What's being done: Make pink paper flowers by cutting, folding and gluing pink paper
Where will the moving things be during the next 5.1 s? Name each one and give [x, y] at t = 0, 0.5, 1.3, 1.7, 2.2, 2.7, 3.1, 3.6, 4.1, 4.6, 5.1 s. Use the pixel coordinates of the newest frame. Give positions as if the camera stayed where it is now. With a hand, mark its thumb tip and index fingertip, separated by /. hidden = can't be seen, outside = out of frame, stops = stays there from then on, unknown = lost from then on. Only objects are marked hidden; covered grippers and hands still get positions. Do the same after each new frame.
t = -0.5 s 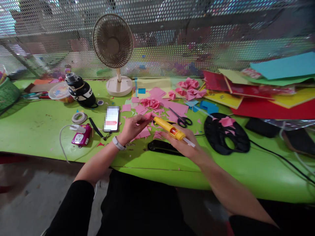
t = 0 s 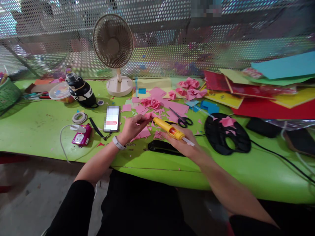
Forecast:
yellow glue gun: [169, 128] [190, 126] [218, 145] [221, 148] stops
pink paper flower: [149, 116] [149, 115] [148, 114] [151, 115] [156, 120] [163, 113] [161, 114] [160, 114] [159, 116] [157, 118] [156, 119]
left hand: [152, 122]/[148, 123] [150, 120]/[147, 121] [149, 118]/[146, 118] [150, 120]/[149, 120] [153, 123]/[152, 120] [150, 127]/[149, 124] [148, 127]/[148, 125] [146, 124]/[147, 124] [149, 122]/[148, 120] [151, 122]/[150, 121] [152, 122]/[152, 121]
right hand: [162, 133]/[168, 138] [176, 132]/[182, 132] [215, 151]/[220, 138] [168, 122]/[166, 117] [159, 121]/[159, 123] [167, 115]/[166, 117] [165, 116]/[164, 117] [164, 117]/[163, 120] [162, 119]/[162, 121] [160, 120]/[159, 122] [157, 122]/[157, 124]

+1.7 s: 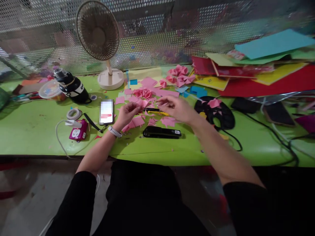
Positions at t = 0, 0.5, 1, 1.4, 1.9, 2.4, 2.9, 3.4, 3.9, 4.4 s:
pink paper flower: [143, 104] [147, 108] [154, 101] [152, 102] [151, 102] [150, 105] [149, 106] [148, 108] stops
left hand: [142, 108]/[141, 109] [145, 111]/[144, 109] [143, 116]/[143, 114] [142, 116]/[142, 115] [139, 114]/[140, 114] [141, 110]/[140, 109] [143, 110]/[142, 110] [144, 111]/[144, 110] [143, 109]/[143, 108] [142, 108]/[142, 107]
right hand: [158, 108]/[156, 104] [150, 109]/[151, 111] [157, 102]/[157, 105] [156, 103]/[155, 105] [154, 105]/[155, 108] [153, 106]/[154, 109] [151, 108]/[151, 110] [149, 110]/[150, 112] [149, 111]/[148, 112] [149, 113]/[147, 113]

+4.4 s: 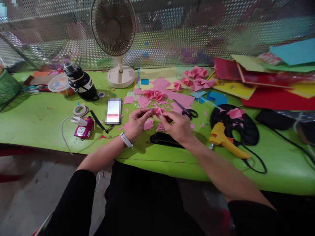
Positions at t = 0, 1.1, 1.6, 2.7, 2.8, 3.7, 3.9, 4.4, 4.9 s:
pink paper flower: [158, 112] [158, 112] [158, 112] [159, 110] [159, 110] [160, 109] [158, 109] [178, 98] [179, 83]
left hand: [153, 112]/[153, 110] [154, 113]/[153, 111] [154, 113]/[154, 112] [155, 116]/[153, 113] [155, 117]/[154, 114] [154, 116]/[155, 113] [152, 115]/[153, 113] [148, 113]/[153, 108] [153, 121]/[158, 119]
right hand: [160, 117]/[157, 117] [160, 117]/[158, 117] [160, 118]/[158, 118] [163, 116]/[163, 113] [162, 117]/[165, 112] [168, 110]/[167, 105] [163, 114]/[163, 115] [180, 100]/[185, 102] [177, 87]/[177, 88]

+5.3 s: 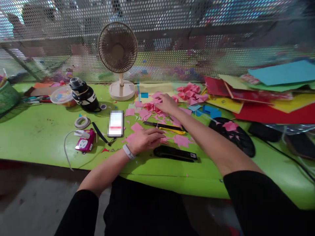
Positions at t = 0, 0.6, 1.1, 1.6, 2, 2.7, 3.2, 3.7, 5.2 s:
pink paper flower: [156, 108] [151, 108] [154, 106] [159, 105] [157, 108] [190, 81] [183, 82] [183, 82] hidden
pink paper flower: [175, 99] [175, 99] [175, 99] [175, 99] [175, 99] [175, 99] [174, 102] [158, 116] [181, 85]
left hand: [161, 140]/[165, 138] [162, 141]/[165, 138] [158, 135]/[162, 133] [147, 122]/[150, 118] [146, 122]/[149, 120] [149, 126]/[153, 123] [150, 126]/[155, 125] [152, 120]/[152, 115] [162, 136]/[163, 134]
right hand: [155, 104]/[154, 100] [151, 110]/[149, 107] [153, 110]/[153, 106] [163, 104]/[160, 103] [161, 109]/[158, 110] [191, 81]/[190, 80] [177, 101]/[177, 100] [166, 119]/[162, 119] [174, 96]/[175, 88]

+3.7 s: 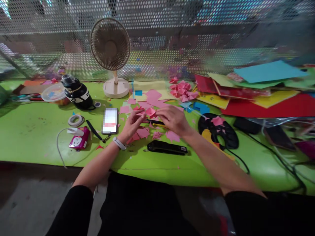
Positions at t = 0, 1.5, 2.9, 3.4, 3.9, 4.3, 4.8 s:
pink paper flower: [151, 113] [173, 83] hidden hidden hidden hidden hidden
pink paper square: [154, 96] [154, 96] [153, 93] [156, 86] [150, 120] [155, 124] [154, 126]
left hand: [145, 116]/[145, 112] [154, 132]/[156, 130] [154, 133]/[157, 134] [154, 132]/[156, 132] [144, 115]/[143, 117] [151, 122]/[151, 123] [158, 131]/[157, 128]
right hand: [158, 115]/[155, 116] [166, 93]/[168, 86] [156, 93]/[159, 96] [160, 85]/[160, 88] [156, 119]/[155, 118] [157, 130]/[155, 130] [159, 126]/[161, 129]

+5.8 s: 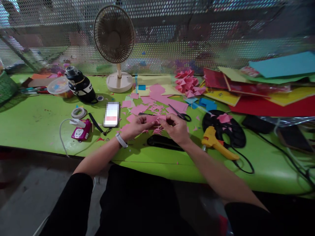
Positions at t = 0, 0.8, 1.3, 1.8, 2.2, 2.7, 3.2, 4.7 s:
pink paper square: [155, 120] [156, 119] [155, 119] [155, 120] [163, 110] [155, 120] [156, 121] [157, 125]
left hand: [158, 123]/[155, 125] [156, 123]/[155, 115] [156, 122]/[153, 113] [156, 126]/[155, 114] [150, 113]/[149, 107] [153, 118]/[149, 121] [159, 126]/[156, 125] [160, 128]/[160, 132]
right hand: [160, 120]/[165, 124] [156, 126]/[158, 128] [160, 126]/[162, 129] [157, 125]/[160, 129] [165, 117]/[165, 123] [163, 126]/[157, 122] [158, 124]/[159, 123] [159, 123]/[164, 131]

